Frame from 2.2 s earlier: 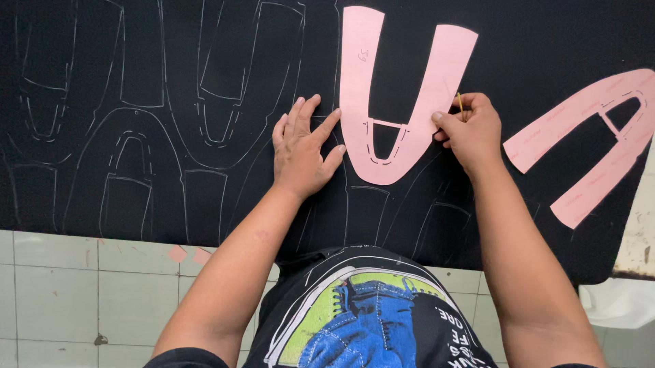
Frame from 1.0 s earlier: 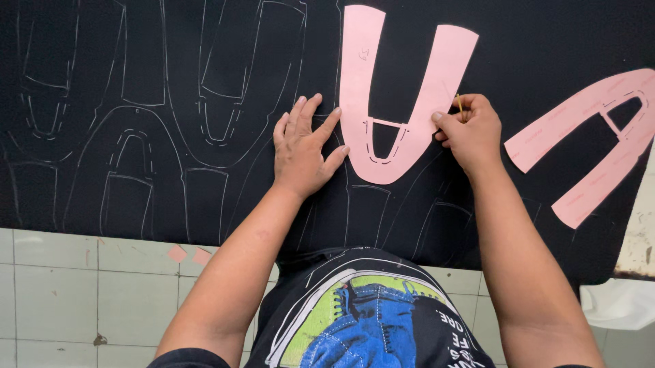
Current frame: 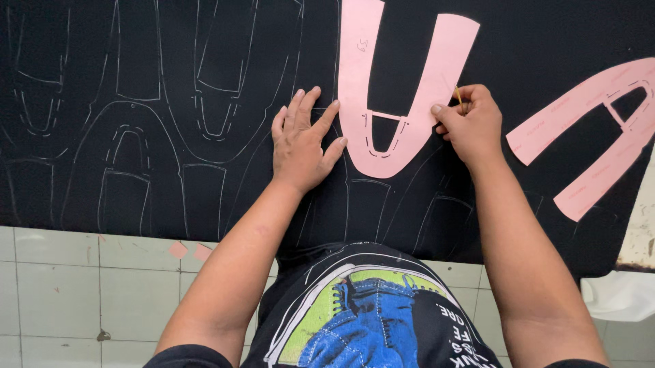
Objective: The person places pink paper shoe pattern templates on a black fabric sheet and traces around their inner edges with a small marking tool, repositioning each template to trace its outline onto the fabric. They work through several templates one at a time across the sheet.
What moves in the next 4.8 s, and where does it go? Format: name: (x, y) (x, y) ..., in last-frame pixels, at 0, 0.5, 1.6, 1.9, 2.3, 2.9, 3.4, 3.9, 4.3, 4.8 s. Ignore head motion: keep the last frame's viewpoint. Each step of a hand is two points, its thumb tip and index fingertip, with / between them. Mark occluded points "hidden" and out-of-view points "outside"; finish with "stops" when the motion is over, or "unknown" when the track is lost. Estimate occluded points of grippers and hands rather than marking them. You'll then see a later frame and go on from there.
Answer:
pink U-shaped shoe template marked 39: (420, 117) (420, 117) (420, 116) (416, 115) (404, 103) stops
thin yellow marking tool: (458, 96) (458, 96) (457, 97) (452, 94) (422, 92) (375, 88) (332, 85) (333, 7) (339, 3) outside
left hand: (345, 142)/(337, 106) (341, 141)/(336, 105) (354, 149)/(338, 100) (346, 149)/(356, 113) (365, 154)/(343, 107) (367, 133)/(350, 113) (362, 142)/(354, 110) (358, 114)/(345, 70) (354, 106)/(350, 55) (350, 113)/(352, 59)
right hand: (437, 106)/(451, 97) (437, 105)/(451, 97) (434, 106)/(449, 98) (433, 109)/(451, 103) (390, 80)/(387, 83) (335, 104)/(337, 107) (333, 83)/(334, 81) (334, 0)/outside outside outside

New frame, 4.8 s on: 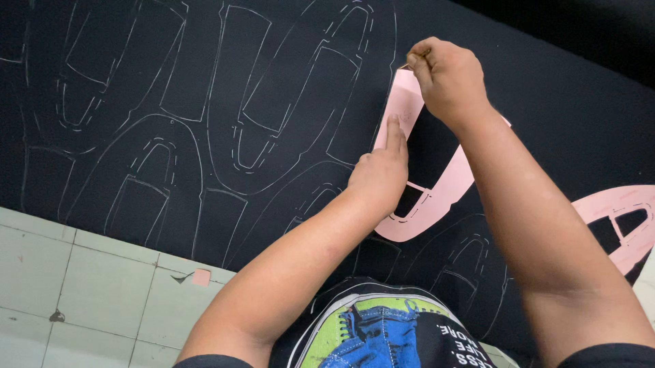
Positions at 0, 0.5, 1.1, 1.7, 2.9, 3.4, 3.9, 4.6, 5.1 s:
thin yellow marking tool: (403, 66) (431, 75) (418, 125) (410, 155) (410, 188) (403, 221) (429, 203) (417, 210) (442, 195)
left hand: (382, 179)/(395, 131) (382, 172)/(397, 132) (369, 208)/(398, 134) (374, 212)/(398, 132) (379, 211)/(399, 134) (377, 207)/(399, 133) (377, 211)/(399, 133) (376, 204)/(397, 135) (390, 176)/(391, 151)
right hand: (408, 55)/(411, 55) (440, 71)/(441, 71) (427, 119)/(426, 120) (419, 160)/(416, 156) (419, 199)/(416, 193) (412, 227)/(411, 221) (428, 206)/(431, 206) (429, 210)/(426, 207) (457, 197)/(452, 194)

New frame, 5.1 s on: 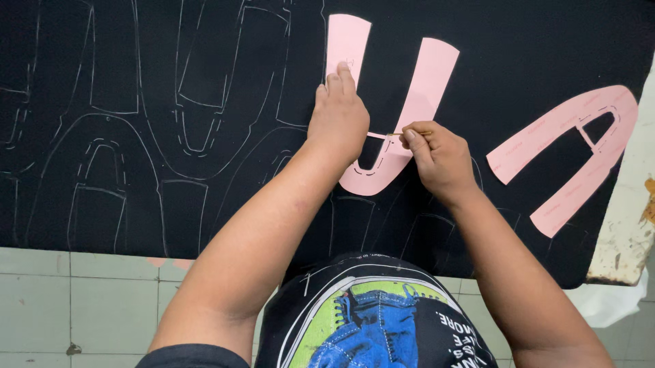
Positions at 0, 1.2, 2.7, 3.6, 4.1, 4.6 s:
thin yellow marking tool: (396, 134) (398, 130) (418, 85) (435, 32) (459, 38) (474, 45)
left hand: (344, 129)/(340, 102) (345, 120)/(346, 89) (366, 116)/(407, 89) (362, 122)/(413, 94) (361, 125)/(414, 94) (368, 127)/(411, 96)
right hand: (410, 132)/(406, 131) (405, 121)/(404, 123) (428, 69)/(428, 71) (445, 14)/(444, 20) (465, 19)/(466, 24) (484, 33)/(481, 40)

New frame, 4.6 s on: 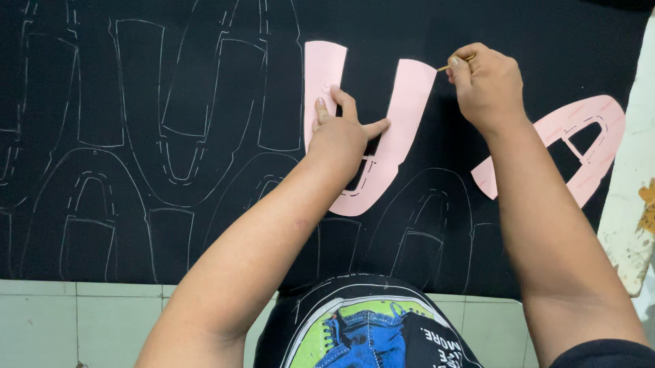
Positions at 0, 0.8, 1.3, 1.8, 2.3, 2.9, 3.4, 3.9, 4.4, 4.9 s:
thin yellow marking tool: (446, 67) (413, 150) (405, 173) (371, 216) (363, 223) (329, 223) (333, 220) (372, 217) hidden hidden
left hand: (347, 151)/(388, 119) (341, 154)/(388, 122) (339, 151)/(387, 120) (340, 154)/(386, 121) (327, 144)/(350, 100) (320, 175)/(332, 124) (323, 175)/(328, 128) (330, 147)/(333, 132) (369, 218)/(373, 189) (371, 207)/(372, 179)
right hand: (455, 57)/(453, 62) (419, 143)/(420, 143) (407, 179)/(409, 175) (374, 221)/(374, 215) (365, 227)/(368, 225) (332, 228)/(333, 223) (332, 223)/(336, 218) (380, 221)/(380, 215) (315, 199)/(314, 196) (315, 195)/(312, 188)

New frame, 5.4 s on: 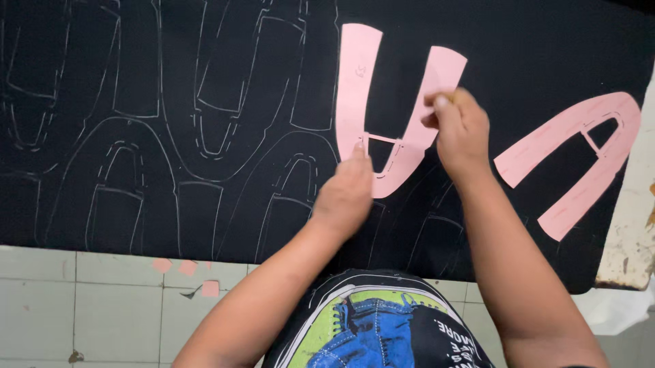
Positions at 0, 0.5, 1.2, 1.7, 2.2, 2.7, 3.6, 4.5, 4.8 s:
thin yellow marking tool: hidden (383, 138) (401, 140) (411, 154) (403, 155) (403, 164) (381, 179) (377, 178) (370, 161)
left hand: (360, 178)/(363, 154) (367, 182)/(361, 156) (369, 184)/(360, 160) (374, 193)/(362, 155) (373, 191)/(361, 157) (373, 192)/(360, 157) (373, 192)/(361, 161) (365, 188)/(359, 171) (367, 190)/(359, 171)
right hand: (440, 101)/(427, 101) (397, 142)/(391, 136) (401, 145)/(404, 141) (412, 158)/(410, 153) (406, 157)/(406, 154) (407, 167)/(406, 163) (386, 184)/(387, 180) (378, 182)/(379, 177) (379, 165)/(377, 158)

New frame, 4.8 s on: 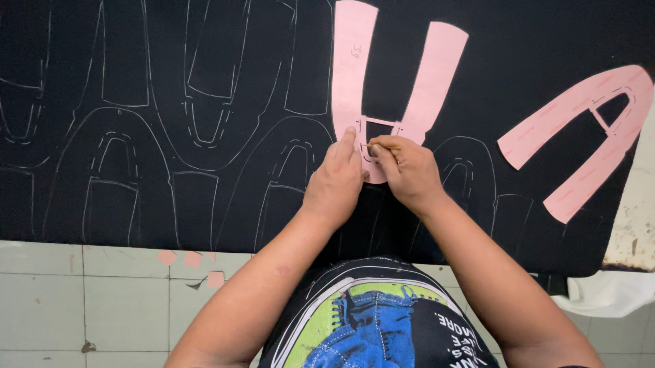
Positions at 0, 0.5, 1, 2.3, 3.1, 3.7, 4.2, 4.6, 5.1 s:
pink U-shaped shoe template marked 39: (414, 123) (414, 123) (414, 123) (414, 123) (414, 123) (414, 123) (414, 123) (422, 124) outside
pink U-shaped shoe template with red streaks: (616, 141) (616, 141) (616, 141) (616, 141) (616, 141) (648, 146) outside stops
thin yellow marking tool: (367, 145) (362, 139) (363, 126) (407, 128) (363, 118) (511, 156) (503, 133) (476, 53) hidden
left hand: (365, 176)/(357, 155) (361, 171)/(356, 156) (362, 171)/(356, 160) (364, 176)/(388, 151) (365, 172)/(365, 145) (311, 188)/(309, 159) (317, 190)/(299, 154) stops
right hand: (377, 148)/(375, 142) (367, 145)/(367, 138) (366, 131)/(367, 126) (416, 129)/(416, 126) (367, 122)/(366, 117) (504, 164)/(515, 146) (491, 133)/(505, 113) (443, 84)/(479, 11) outside

